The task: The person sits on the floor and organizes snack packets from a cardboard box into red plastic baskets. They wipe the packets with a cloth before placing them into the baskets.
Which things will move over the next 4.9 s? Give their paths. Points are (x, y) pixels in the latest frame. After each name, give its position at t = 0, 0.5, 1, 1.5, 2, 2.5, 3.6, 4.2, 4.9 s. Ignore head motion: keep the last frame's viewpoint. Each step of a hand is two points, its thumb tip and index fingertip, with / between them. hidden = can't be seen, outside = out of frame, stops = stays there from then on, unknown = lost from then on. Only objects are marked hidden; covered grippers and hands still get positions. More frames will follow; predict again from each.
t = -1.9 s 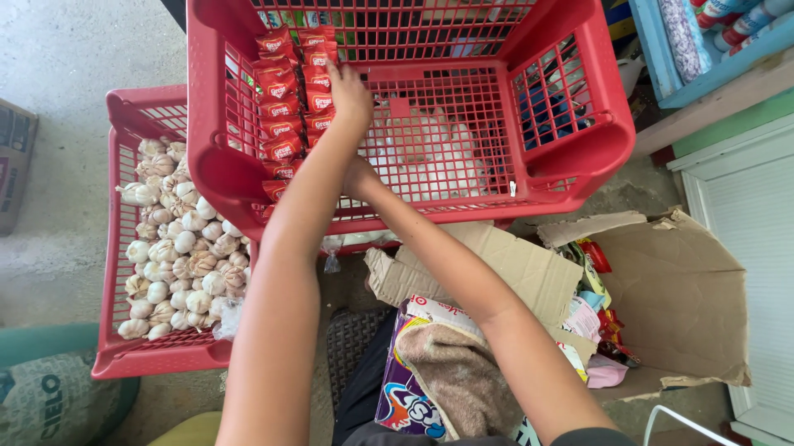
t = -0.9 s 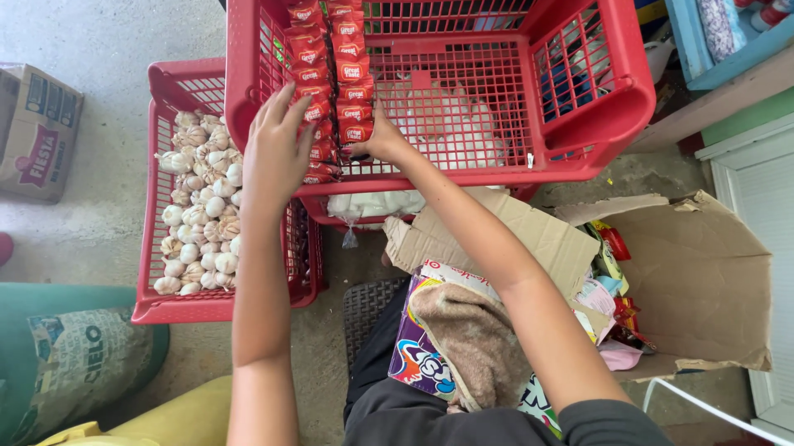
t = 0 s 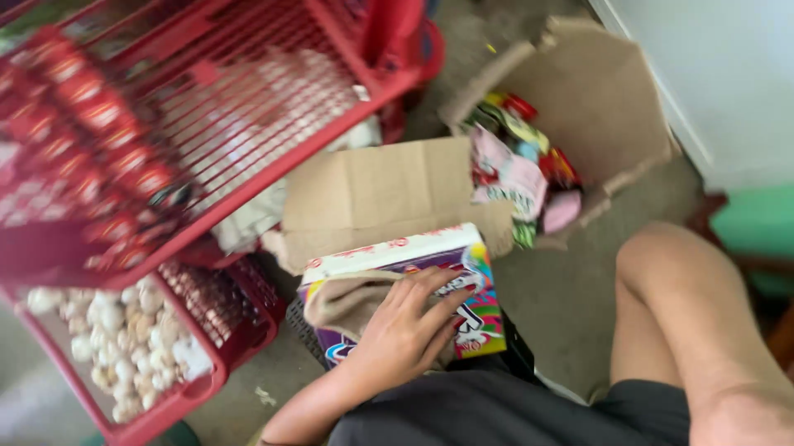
red Great Taste coffee packet: hidden (533, 156) (464, 163) (504, 148) (512, 204) (386, 321) (335, 375) (333, 343) (292, 312)
beige wiping cloth: (366, 310) (373, 335) (421, 333) (431, 316) (390, 356) (390, 356) (351, 363) (363, 347) (348, 330)
left hand: (453, 329)/(468, 294) (453, 270)/(465, 245) (446, 256)/(448, 237) (441, 245)/(448, 229) (404, 270)/(386, 222) (310, 368)/(370, 291) (296, 386)/(330, 332) (285, 356)/(316, 321) (248, 333)/(268, 299)
right hand: (473, 167)/(471, 149) (559, 179)/(570, 156) (473, 170)/(479, 145) (514, 162)/(515, 162) (553, 206)/(526, 183) (432, 295)/(408, 279) (369, 419)/(356, 387) (379, 405)/(359, 397) (371, 369)/(342, 361)

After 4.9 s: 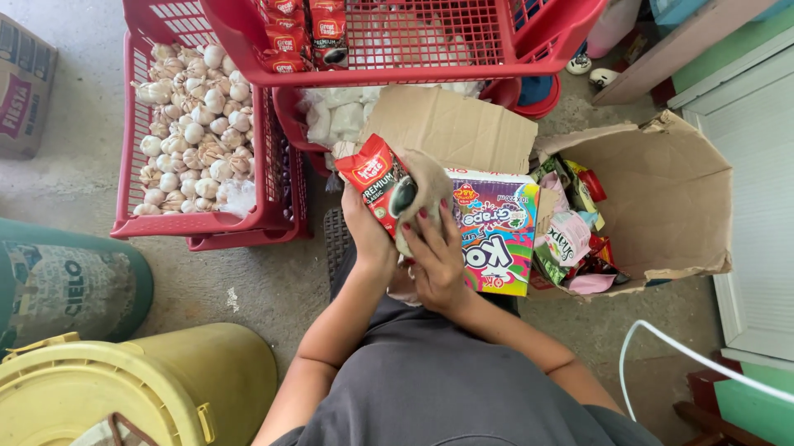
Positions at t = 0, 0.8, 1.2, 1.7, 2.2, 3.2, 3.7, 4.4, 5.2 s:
red Great Taste coffee packet: (380, 185) (393, 200) (388, 194) (417, 222) (397, 227) (385, 195) (367, 192) (398, 204) (393, 207)
beige wiping cloth: (424, 204) (420, 266) (424, 169) (424, 193) (418, 214) (429, 268) (432, 263) (434, 270) (418, 251)
left hand: (350, 173)/(375, 159) (350, 173)/(391, 171) (359, 171)/(396, 182) (399, 192)/(411, 206) (369, 177)/(402, 185) (347, 161)/(375, 163) (328, 163)/(355, 162) (354, 168)/(386, 178) (365, 181)/(393, 176)
right hand: (418, 252)/(407, 225) (415, 243)/(432, 200) (406, 248)/(419, 203) (425, 233)/(419, 185) (426, 256)/(419, 233) (423, 238)/(424, 217) (427, 248)/(412, 228) (415, 242)/(431, 203) (417, 242)/(413, 218)

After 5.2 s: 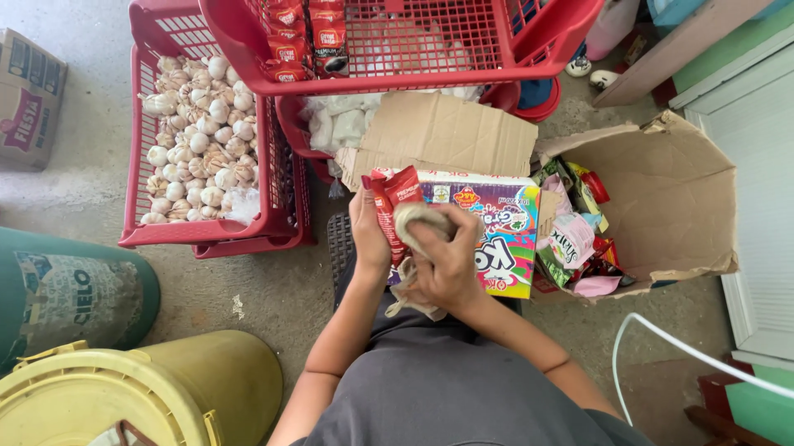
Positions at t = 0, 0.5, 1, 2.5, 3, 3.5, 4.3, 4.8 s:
red Great Taste coffee packet: (395, 211) (437, 197) (437, 195) (442, 206) (442, 208) (446, 209) (437, 204) (410, 193)
beige wiping cloth: (419, 254) (456, 250) (470, 244) (465, 248) (467, 248) (470, 247) (462, 252) (458, 254)
left hand: (367, 184)/(395, 180) (420, 165)/(440, 167) (414, 171)/(433, 170) (433, 181)/(434, 192) (432, 182)/(434, 187) (434, 190)/(435, 189) (419, 191)/(425, 183) (379, 190)/(387, 170)
right hand: (419, 245)/(415, 221) (466, 200)/(470, 166) (463, 189)/(466, 160) (466, 209)/(458, 193) (467, 208)/(458, 189) (475, 204)/(471, 183) (464, 211)/(453, 190) (452, 215)/(446, 196)

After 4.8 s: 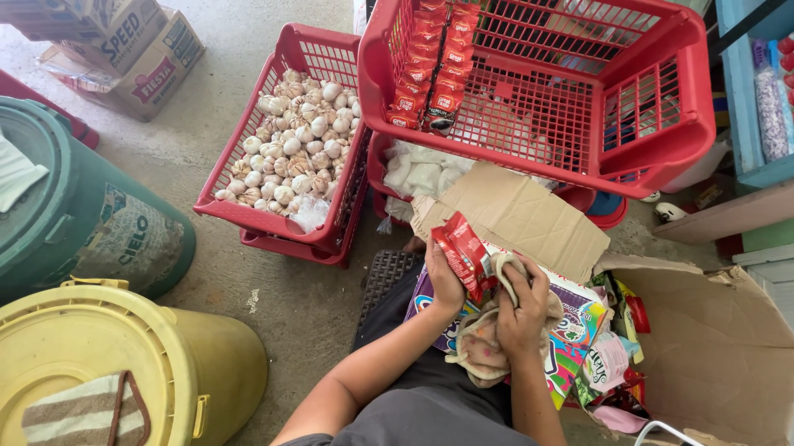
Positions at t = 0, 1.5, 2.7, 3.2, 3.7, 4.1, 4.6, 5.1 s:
red Great Taste coffee packet: (464, 255) (502, 259) (492, 268) (494, 282) (487, 280) (449, 260) (462, 262) (475, 274)
beige wiping cloth: (491, 328) (483, 344) (491, 331) (494, 334) (488, 337) (487, 331) (493, 336) (496, 341)
left hand: (436, 242)/(450, 227) (446, 246)/(476, 221) (470, 239)/(481, 246) (484, 253)/(490, 258) (471, 251)/(477, 259) (429, 239)/(448, 238) (438, 242)/(454, 249) (457, 247)/(464, 249)
right hand: (500, 289)/(499, 270) (505, 285)/(525, 265) (495, 299)/(502, 282) (511, 295)/(518, 270) (508, 296)/(521, 269) (480, 302)/(489, 275) (490, 297)/(500, 271) (505, 298)/(510, 275)

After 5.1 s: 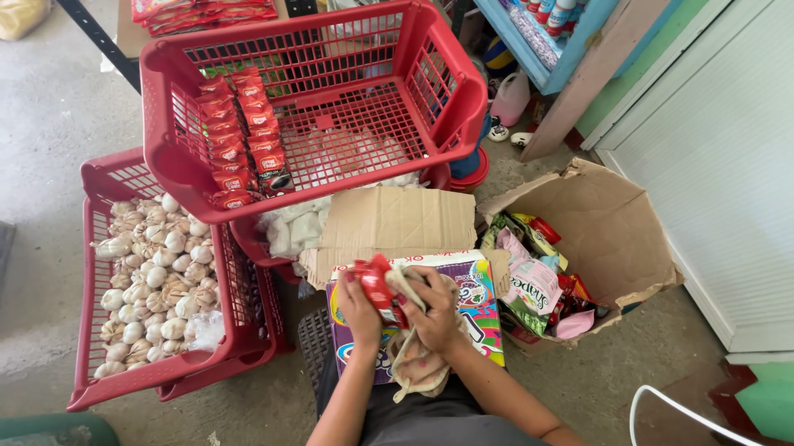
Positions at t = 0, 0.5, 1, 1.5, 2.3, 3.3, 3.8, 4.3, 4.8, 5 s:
red Great Taste coffee packet: (380, 290) (343, 292) (353, 287) (365, 289) (353, 286) (368, 277) (392, 295) (382, 287) (392, 301) (386, 291)
beige wiping cloth: (422, 338) (418, 339) (418, 341) (418, 341) (419, 340) (414, 347) (410, 347) (411, 347) (404, 359) (403, 358)
left hand: (349, 277)/(360, 273) (307, 295)/(325, 282) (317, 287)/(333, 280) (327, 286)/(340, 278) (315, 292)/(329, 282) (338, 288)/(367, 248) (388, 281)/(397, 274) (368, 278)/(387, 273) (385, 284)/(394, 272) (372, 281)/(388, 269)
right hand: (403, 300)/(397, 278) (397, 317)/(387, 299) (385, 319)/(385, 296) (418, 299)/(411, 285) (392, 300)/(393, 297) (387, 319)/(388, 291) (402, 299)/(403, 263) (395, 308)/(394, 283) (419, 304)/(399, 273) (413, 302)/(399, 286)

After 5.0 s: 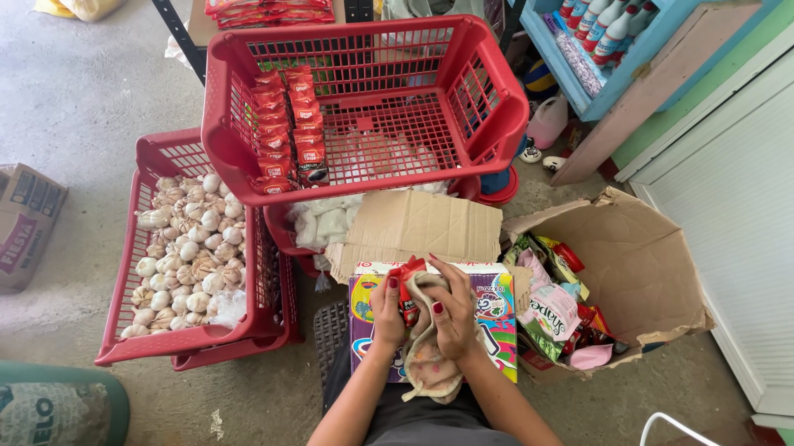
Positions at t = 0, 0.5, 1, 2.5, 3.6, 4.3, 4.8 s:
red Great Taste coffee packet: (406, 291) (408, 286) (393, 298) (462, 327) (470, 325) (479, 330) (457, 336)
beige wiping cloth: (431, 341) (427, 344) (406, 339) stops
left hand: (393, 279)/(410, 271) (397, 278)/(411, 271) (367, 298)/(390, 270) (434, 333)/(415, 340) (444, 337)/(447, 336) (457, 356)/(441, 344) (424, 347)/(404, 343)
right hand: (434, 303)/(420, 287) (421, 298)/(424, 279) (475, 289)/(483, 285) (465, 342)/(466, 299) (493, 328)/(479, 294) (497, 342)/(492, 293) (493, 316)/(488, 311)

